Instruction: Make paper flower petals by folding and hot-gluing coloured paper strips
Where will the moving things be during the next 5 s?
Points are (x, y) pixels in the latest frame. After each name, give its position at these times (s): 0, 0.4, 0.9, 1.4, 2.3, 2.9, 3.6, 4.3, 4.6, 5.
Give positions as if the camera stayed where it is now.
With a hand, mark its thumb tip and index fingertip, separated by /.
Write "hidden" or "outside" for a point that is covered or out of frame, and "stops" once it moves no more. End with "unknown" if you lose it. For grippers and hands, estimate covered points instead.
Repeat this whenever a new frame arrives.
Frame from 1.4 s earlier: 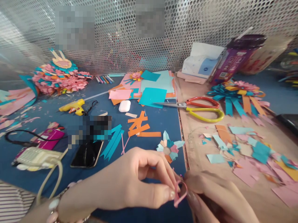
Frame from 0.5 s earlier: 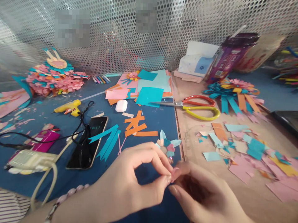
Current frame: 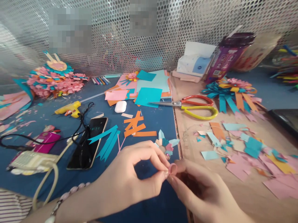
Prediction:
left hand: (161, 173)/(164, 177) (163, 168)/(162, 174) (170, 166)/(173, 162) (171, 166)/(174, 163) (175, 170)/(172, 165) (173, 172)/(172, 169) (168, 169)/(172, 172) (172, 171)/(173, 172) (169, 168)/(171, 173) (172, 165)/(174, 172)
right hand: (167, 174)/(168, 186) (167, 173)/(170, 187) (168, 173)/(175, 192) (168, 174)/(174, 192) (167, 174)/(174, 191) (164, 179)/(176, 193) stops

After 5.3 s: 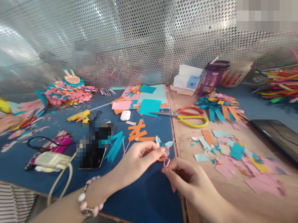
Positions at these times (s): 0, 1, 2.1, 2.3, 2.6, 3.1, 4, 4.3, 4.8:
pink paper teardrop loop: (166, 163) (168, 162) (165, 158) (166, 158) (164, 156) (163, 155) (165, 153) stops
left hand: (165, 148)/(167, 158) (172, 163)/(169, 160) (164, 151)/(164, 155) (166, 154)/(165, 155) (165, 153)/(164, 156) (163, 151)/(162, 153) (165, 155)/(164, 158) (166, 153)/(166, 155) (164, 151)/(165, 150)
right hand: (163, 168)/(167, 180) (162, 167)/(168, 178) (163, 162)/(166, 172) (163, 163)/(166, 172) (162, 161)/(165, 171) (161, 165)/(161, 166) (161, 164)/(163, 169) (165, 158)/(164, 171) (166, 157)/(167, 167)

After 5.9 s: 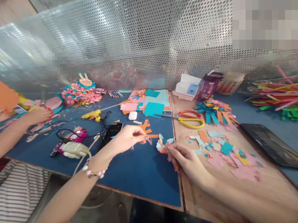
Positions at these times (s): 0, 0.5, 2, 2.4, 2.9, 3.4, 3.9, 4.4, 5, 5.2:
pink paper teardrop loop: (150, 141) (141, 145) stops
left hand: (149, 138)/(147, 141) (133, 146)/(132, 136) (168, 149)/(173, 142) (168, 151)/(171, 146) (167, 146)/(165, 144) (166, 144)/(165, 143) (168, 145)/(167, 145) (170, 149)/(168, 148) stops
right hand: (169, 146)/(167, 153) (168, 147)/(166, 155) (172, 141)/(169, 149) (169, 146)/(173, 154) (171, 143)/(173, 150) (172, 143)/(173, 148) (172, 144)/(173, 149) (170, 148)/(171, 152) stops

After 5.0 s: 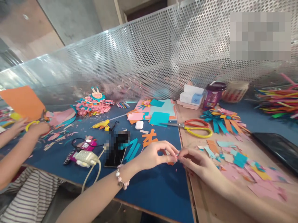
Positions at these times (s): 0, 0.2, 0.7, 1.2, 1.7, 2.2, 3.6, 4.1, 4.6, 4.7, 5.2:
small pink paper strip loop: (177, 156) (177, 157) (174, 158) (175, 159) (171, 150) (162, 138) hidden hidden hidden hidden hidden
left hand: (177, 160)/(177, 160) (177, 160)/(176, 160) (175, 159)/(175, 159) (173, 164)/(175, 163) (170, 152)/(169, 150) (163, 140)/(162, 140) (116, 113)/(111, 111) (110, 118)/(101, 113) unknown
right hand: (179, 157)/(180, 163) (179, 157)/(179, 163) (187, 145)/(184, 147) (179, 159)/(177, 162) (173, 149)/(175, 153) (164, 135)/(167, 142) (170, 136)/(167, 136) (167, 139)/(165, 139) (165, 141)/(164, 142) (165, 142)/(164, 143) (165, 144)/(163, 145)

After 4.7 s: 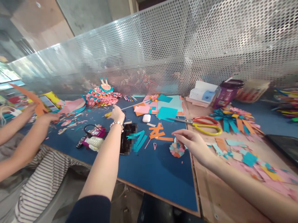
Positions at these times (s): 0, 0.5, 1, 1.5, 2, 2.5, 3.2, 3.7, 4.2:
yellow hot glue gun: (110, 115) (110, 114) (128, 92) (182, 106) (197, 138) (189, 146) stops
small pink paper strip loop: hidden hidden hidden hidden (161, 113) (162, 123) stops
left hand: (121, 113)/(116, 106) (120, 113)/(112, 105) (133, 96)/(116, 88) (181, 124)/(161, 103) (161, 114)/(149, 100) (163, 124)/(156, 110) (164, 126)/(159, 113) stops
right hand: (175, 134)/(173, 136) (174, 136)/(172, 137) (171, 123)/(167, 125) (176, 107)/(166, 110) (185, 144)/(178, 141) (180, 148)/(177, 156) (178, 150)/(183, 162) stops

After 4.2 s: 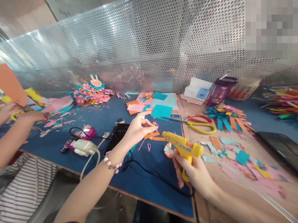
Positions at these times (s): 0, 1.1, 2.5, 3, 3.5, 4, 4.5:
yellow hot glue gun: (183, 148) (183, 148) hidden (101, 115) stops
small pink paper strip loop: (156, 125) (154, 123) (128, 103) (137, 108) (155, 122) (156, 125) (155, 125)
left hand: (157, 127)/(153, 112) (155, 124)/(149, 110) (127, 106)/(120, 99) (136, 109)/(130, 103) (155, 123)/(151, 117) (156, 125)/(153, 120) (155, 125)/(151, 117)
right hand: (174, 152)/(177, 165) (174, 153)/(172, 160) unknown

